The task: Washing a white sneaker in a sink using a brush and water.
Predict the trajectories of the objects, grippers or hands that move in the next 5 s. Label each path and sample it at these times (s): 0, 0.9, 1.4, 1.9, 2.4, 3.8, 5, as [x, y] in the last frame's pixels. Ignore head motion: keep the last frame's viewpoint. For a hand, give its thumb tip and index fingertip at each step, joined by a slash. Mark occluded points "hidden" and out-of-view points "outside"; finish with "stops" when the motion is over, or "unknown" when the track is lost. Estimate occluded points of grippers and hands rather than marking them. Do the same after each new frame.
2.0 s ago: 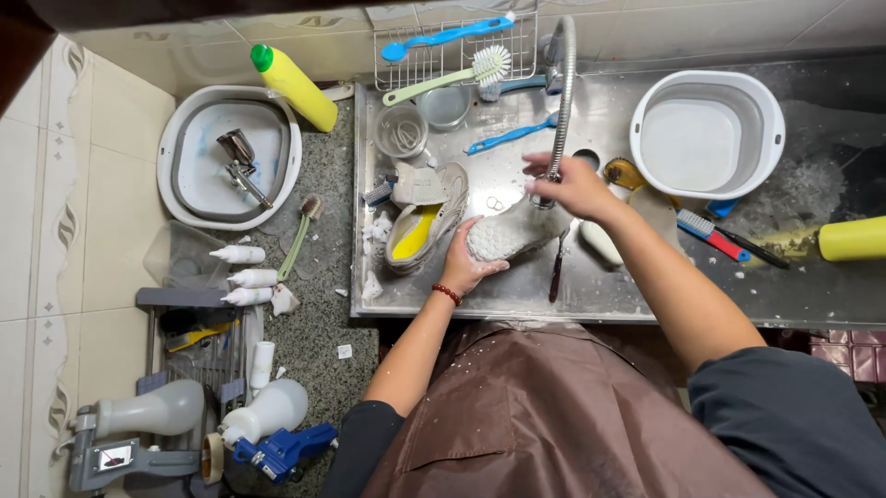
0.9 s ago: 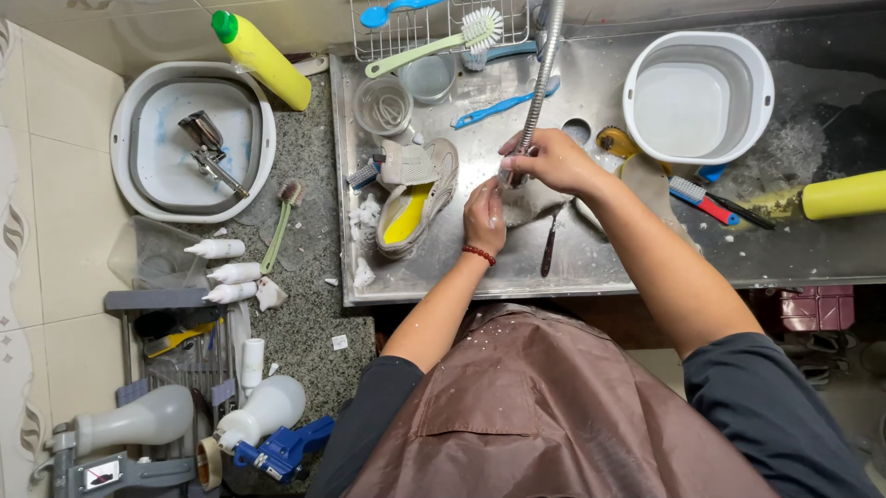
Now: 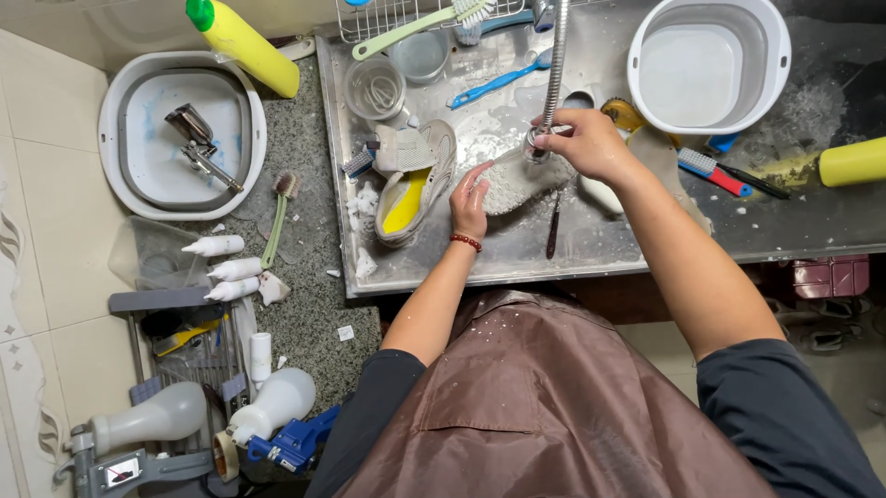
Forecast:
white sneaker with yellow lining: [522, 181] [614, 159] [543, 168] [508, 180] [518, 186] [504, 211] [540, 166]
left hand: [484, 180]/[490, 164] [530, 141]/[536, 144] [497, 177]/[485, 166] [512, 229]/[470, 169] [516, 229]/[505, 182] [502, 185]/[486, 185] [591, 147]/[593, 126]
right hand: [539, 143]/[536, 126] [667, 164]/[677, 144] [575, 144]/[597, 122] [521, 145]/[527, 132] [531, 131]/[522, 140] [528, 147]/[510, 161] [541, 160]/[546, 124]

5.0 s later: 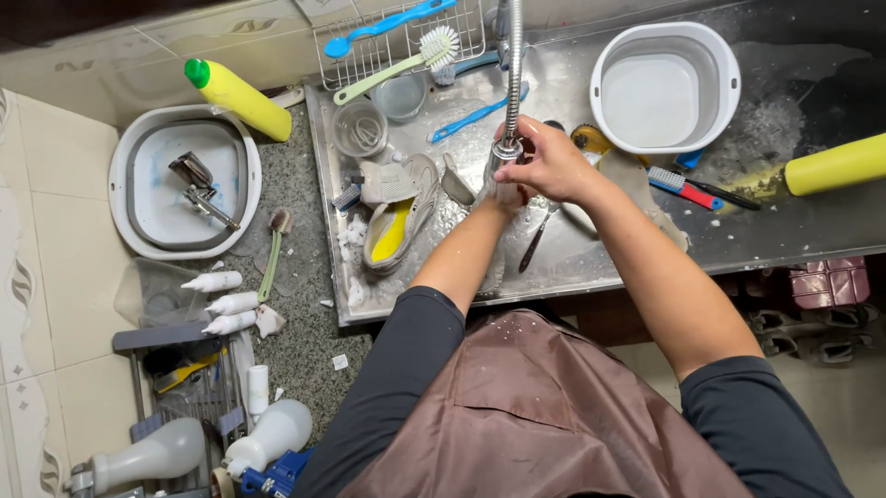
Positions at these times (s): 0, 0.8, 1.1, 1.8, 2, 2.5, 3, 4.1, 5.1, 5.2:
white sneaker with yellow lining: [490, 235] [490, 235] [490, 235] [505, 222] [519, 223] [544, 211] [534, 215] [544, 206] [540, 209] [535, 205]
chrome spray faucet on flexible hose: [507, 156] [514, 144] [549, 132] [527, 154] [539, 146] [523, 136] [524, 145] stops
left hand: [559, 166]/[559, 146] [571, 120]/[583, 119] [553, 131]/[565, 132] [519, 212]/[508, 179] [519, 216]/[509, 168] [520, 210]/[504, 163] [480, 249]/[502, 233] [482, 240]/[498, 234] [513, 261]/[485, 202] [498, 244]/[475, 201]
right hand: [498, 176]/[501, 143] [507, 171]/[519, 137] [543, 147]/[549, 124] [521, 175]/[525, 142] [532, 165]/[537, 130] [519, 151]/[522, 105] [531, 185]/[532, 167] [508, 226]/[505, 214] [512, 187]/[512, 187] [526, 189]/[522, 188]

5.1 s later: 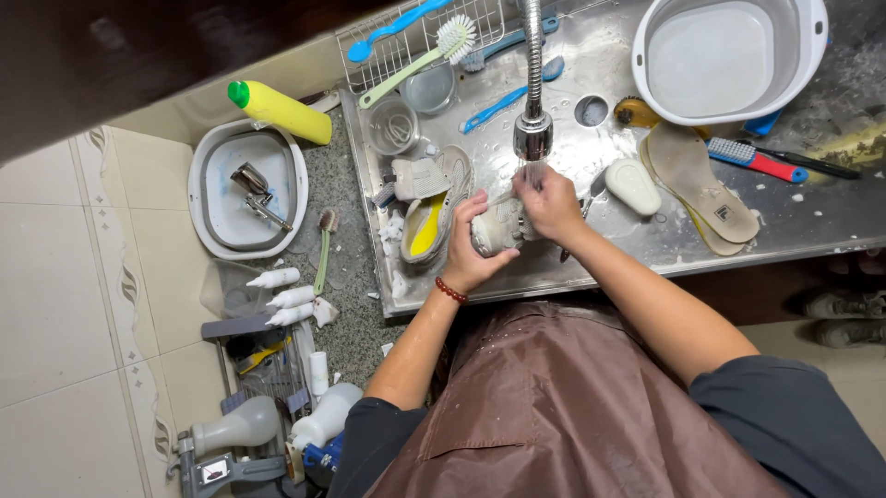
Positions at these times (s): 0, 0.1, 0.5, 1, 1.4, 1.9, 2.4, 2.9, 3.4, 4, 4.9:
white sneaker with yellow lining: [509, 221] [506, 217] [509, 225] [498, 220] [463, 241] [439, 260] [443, 251] [497, 222] [497, 218] [491, 219] [467, 225]
chrome spray faucet on flexible hose: [533, 136] [533, 136] [533, 136] [533, 136] [533, 136] [533, 136] [533, 136] [516, 132] [540, 159] [540, 159] [619, 114]
pair of beige insoles: [699, 187] [699, 187] [699, 187] [699, 187] [699, 187] [699, 187] [699, 187] [699, 187] [691, 184] [771, 189] [741, 197]
left hand: [518, 260]/[484, 202] [503, 243]/[475, 201] [500, 254]/[478, 220] [483, 249]/[454, 217] [452, 260]/[426, 233] [440, 265]/[411, 241] [444, 253]/[414, 231] [495, 222]/[471, 196] [486, 223]/[459, 198] [480, 222]/[451, 197] [469, 224]/[441, 201]
right hand: [519, 182]/[519, 181] [533, 183]/[531, 181] [543, 198]/[543, 199] [560, 197]/[555, 198] [560, 159]/[556, 157] [529, 202]/[519, 200] [541, 188]/[552, 169] [513, 145]/[505, 121] [670, 204]/[687, 159] [757, 203]/[766, 183] [609, 132]/[609, 107]

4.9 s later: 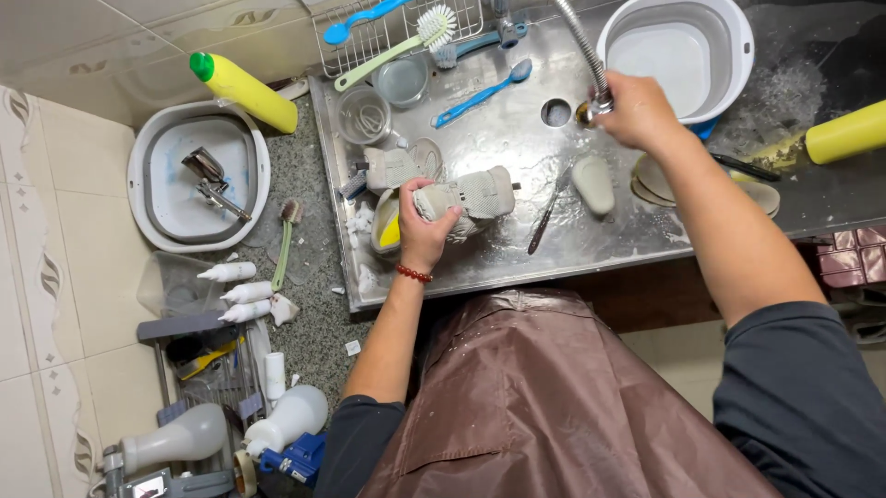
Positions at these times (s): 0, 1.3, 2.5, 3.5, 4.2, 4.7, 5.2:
white sneaker with yellow lining: [465, 199] [401, 234] [389, 246] [402, 247] [417, 237] [439, 214] [477, 196]
chrome spray faucet on flexible hose: [598, 108] [490, 147] [472, 131] [460, 138] [453, 140] [506, 147] [486, 153]
left hand: [457, 209]/[430, 186] [370, 248]/[356, 211] [355, 269]/[336, 230] [372, 265]/[354, 229] [390, 254]/[374, 221] [408, 223]/[392, 194] [439, 183]/[432, 165]
right hand: [589, 125]/[589, 101] [486, 151]/[486, 136] [466, 138]/[466, 129] [473, 203]/[468, 168] [458, 141]/[444, 138] [533, 134]/[517, 132] [485, 157]/[483, 135]

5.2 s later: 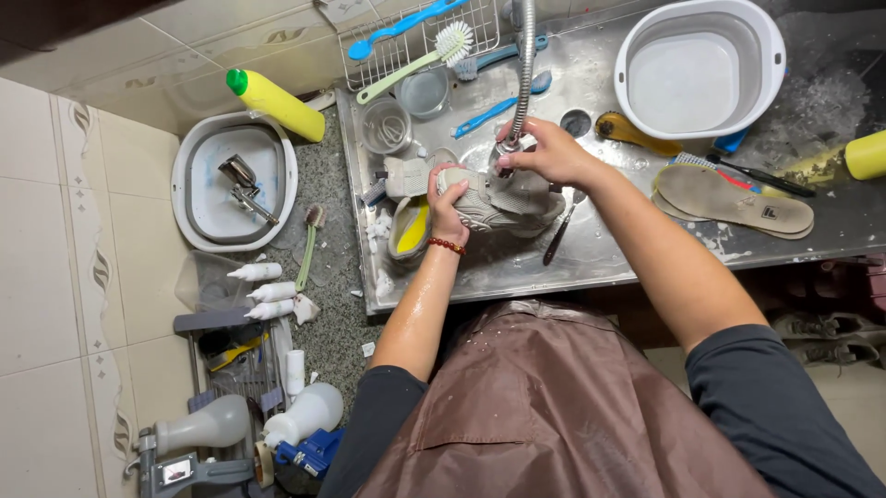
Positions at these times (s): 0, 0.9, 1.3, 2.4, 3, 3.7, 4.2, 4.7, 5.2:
white sneaker with yellow lining: [498, 199] [511, 204] [502, 201] [510, 213] [526, 194] [583, 189] [536, 190] [508, 175] [488, 175]
left hand: [461, 185]/[454, 167] [450, 182]/[455, 171] [449, 192]/[452, 181] [467, 222]/[472, 213] [471, 181]/[475, 171] [505, 163]/[522, 159] [491, 159]/[473, 143] [516, 188]/[483, 165] [480, 174]/[471, 158]
right hand: [507, 161]/[505, 139] [545, 183]/[550, 153] [548, 188]/[544, 197] [550, 182]/[537, 186] [578, 172]/[573, 165] [624, 204]/[636, 201] [577, 195]/[587, 202] [533, 204]/[535, 212] [524, 219]/[522, 202]

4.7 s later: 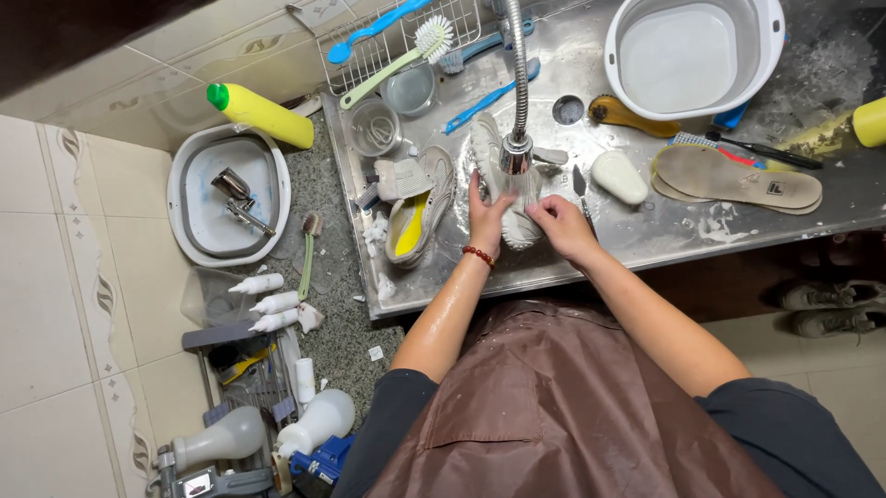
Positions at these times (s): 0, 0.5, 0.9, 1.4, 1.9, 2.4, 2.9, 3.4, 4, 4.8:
white sneaker with yellow lining: [504, 180] [483, 182] [490, 174] [499, 191] [492, 190] [519, 203] [491, 191] [500, 204] [491, 215] [487, 183]
left hand: [513, 193]/[477, 170] [475, 182]/[464, 164] [468, 185]/[486, 176] [480, 204]/[490, 203] [464, 197]/[496, 189] [483, 205]/[511, 204] [502, 219]/[465, 198] [481, 226]/[466, 203] [464, 230]/[468, 237] [499, 221]/[483, 192]
right hand: [531, 208]/[534, 214] [523, 225]/[519, 206] [525, 218]/[515, 210] [517, 236]/[525, 221] [518, 214]/[518, 199] [540, 216]/[544, 197] [517, 207]/[524, 204] [532, 206]/[529, 209] [526, 73]/[515, 37] [583, 191]/[585, 158]

